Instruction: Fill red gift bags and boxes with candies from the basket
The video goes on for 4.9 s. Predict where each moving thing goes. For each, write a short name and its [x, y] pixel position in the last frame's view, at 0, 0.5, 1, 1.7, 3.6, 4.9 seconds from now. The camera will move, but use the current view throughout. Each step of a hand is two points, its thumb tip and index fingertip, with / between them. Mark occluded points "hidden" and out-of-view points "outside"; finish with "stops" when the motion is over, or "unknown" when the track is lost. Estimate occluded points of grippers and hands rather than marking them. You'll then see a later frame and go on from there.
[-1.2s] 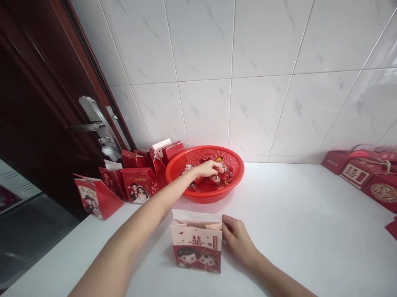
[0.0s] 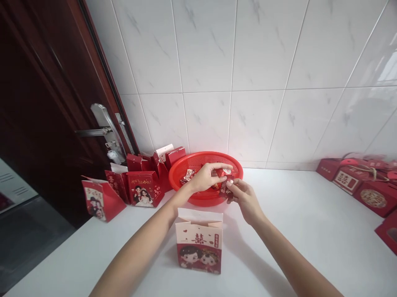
bunch of red wrapped candies: [228, 177] [225, 166] [217, 163] [218, 168] [223, 169] [224, 168]
left hand: [227, 179]/[234, 168] [219, 167]/[219, 156] [218, 168]/[217, 158] [216, 170]/[217, 162] [194, 191]/[195, 185] unknown
right hand: [228, 180]/[229, 187] [228, 160]/[229, 164] [218, 165]/[219, 166] [217, 165]/[216, 167] [219, 166]/[221, 167] [225, 164]/[225, 165]

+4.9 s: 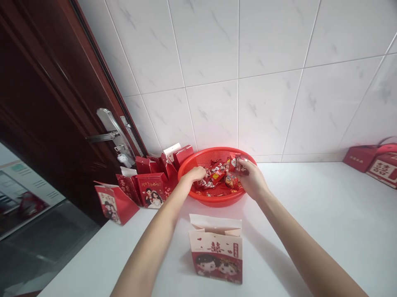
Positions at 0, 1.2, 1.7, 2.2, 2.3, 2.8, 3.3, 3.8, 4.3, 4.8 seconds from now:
bunch of red wrapped candies: [236, 165] [248, 164] [248, 164] [249, 164] [248, 164] [248, 163] [248, 164] [247, 164] [249, 163] [255, 162]
right hand: [237, 160]/[238, 162] [249, 160]/[250, 158] [251, 159]/[250, 157] [249, 159]/[249, 156] [249, 159]/[249, 156] [249, 159]/[248, 155] [249, 159]/[248, 156] [249, 159]/[247, 157] [250, 159]/[249, 157] [254, 162]/[257, 161]

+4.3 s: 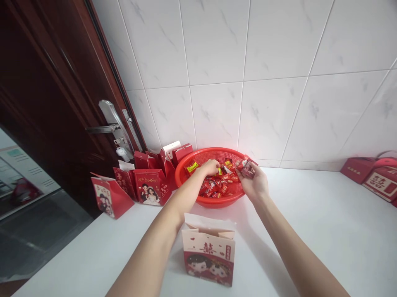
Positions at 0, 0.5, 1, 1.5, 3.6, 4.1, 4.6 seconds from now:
left hand: [217, 170]/[219, 169] [227, 176]/[228, 169] [223, 167]/[221, 168] unknown
right hand: [249, 163]/[248, 160] [252, 165]/[255, 164] [251, 164]/[253, 163] [250, 163]/[251, 163] [247, 162]/[248, 163] stops

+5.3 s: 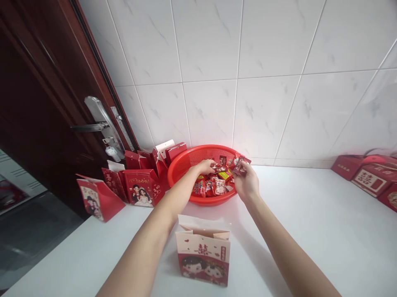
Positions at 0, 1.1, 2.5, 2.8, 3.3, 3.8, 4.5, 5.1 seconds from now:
bunch of red wrapped candies: [240, 165] [240, 164] [234, 165] stops
left hand: [205, 178]/[207, 170] [222, 159]/[225, 159] [195, 183]/[198, 181] [198, 178]/[198, 175] [204, 175]/[207, 171] [206, 194]/[211, 183] [203, 169]/[197, 167] [198, 168]/[202, 161]
right hand: [240, 161]/[239, 161] [236, 160]/[239, 161] [227, 163]/[229, 165] stops

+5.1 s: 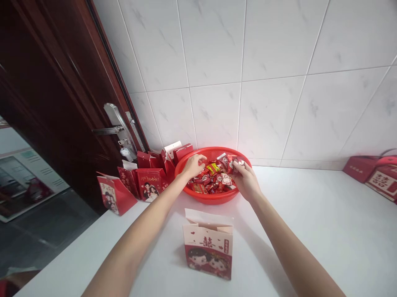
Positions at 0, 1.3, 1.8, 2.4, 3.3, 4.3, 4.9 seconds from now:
left hand: [204, 168]/[207, 162] [219, 185]/[219, 180] [214, 180]/[215, 176] [207, 181]/[208, 177] [216, 164]/[211, 168] [208, 155]/[209, 156] [207, 166]/[210, 158]
right hand: [233, 161]/[234, 163] [239, 158]/[238, 159] [243, 159]/[244, 160] [245, 159]/[245, 159] [243, 159]/[244, 159] [228, 159]/[229, 155] [223, 172]/[222, 163]

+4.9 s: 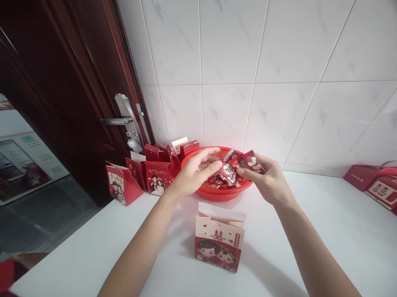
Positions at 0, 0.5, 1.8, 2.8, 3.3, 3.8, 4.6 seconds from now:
red and cream gift bag with cartoon couple: [219, 238] [220, 233] [239, 228] [239, 230] [240, 235] [240, 236] [237, 211]
bunch of red wrapped candies: [246, 165] [252, 183] [250, 200] [248, 211] [248, 201] [235, 230] hidden
left hand: [223, 163]/[224, 155] [217, 209]/[219, 215] [234, 230]/[230, 210] [229, 232]/[238, 210] [230, 235]/[240, 212] [230, 234]/[241, 209] [228, 188]/[232, 166]
right hand: [239, 169]/[237, 160] [251, 188]/[249, 184] [255, 203]/[247, 204] [251, 212]/[237, 212] [246, 205]/[235, 209] [243, 205]/[237, 201] [247, 180]/[250, 180]

